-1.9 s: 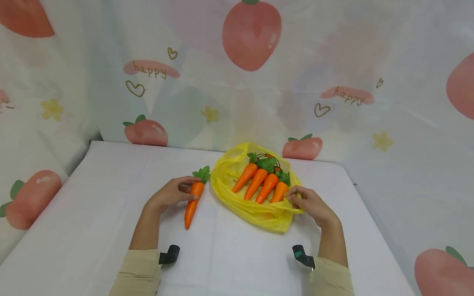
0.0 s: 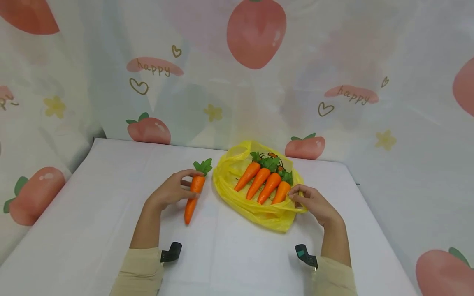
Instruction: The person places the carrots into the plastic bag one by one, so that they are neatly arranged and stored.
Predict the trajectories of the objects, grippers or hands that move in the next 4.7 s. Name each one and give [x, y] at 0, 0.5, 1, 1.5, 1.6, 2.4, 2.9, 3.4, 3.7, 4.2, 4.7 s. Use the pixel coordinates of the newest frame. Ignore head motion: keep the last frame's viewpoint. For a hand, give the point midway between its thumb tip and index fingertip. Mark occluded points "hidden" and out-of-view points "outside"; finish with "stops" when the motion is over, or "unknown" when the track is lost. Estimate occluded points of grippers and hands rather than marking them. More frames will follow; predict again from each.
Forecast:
orange toy carrot with green leaves: [194, 194] [199, 189] [198, 194] [199, 200] [201, 200] [222, 196] [231, 190] [236, 186] [236, 182] [237, 177] [242, 173]
left hand: [210, 185] [214, 181] [215, 186] [217, 194] [219, 194] [240, 190] [249, 185] [252, 180] [252, 177] [253, 171] [258, 167]

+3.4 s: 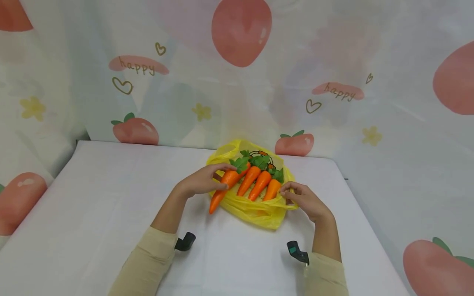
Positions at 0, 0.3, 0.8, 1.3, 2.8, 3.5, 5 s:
orange toy carrot with green leaves: [225, 185] [226, 182] [226, 176] [232, 172] [232, 165] stops
left hand: [242, 179] [242, 175] [243, 170] [248, 165] [245, 160] [245, 163] [244, 163]

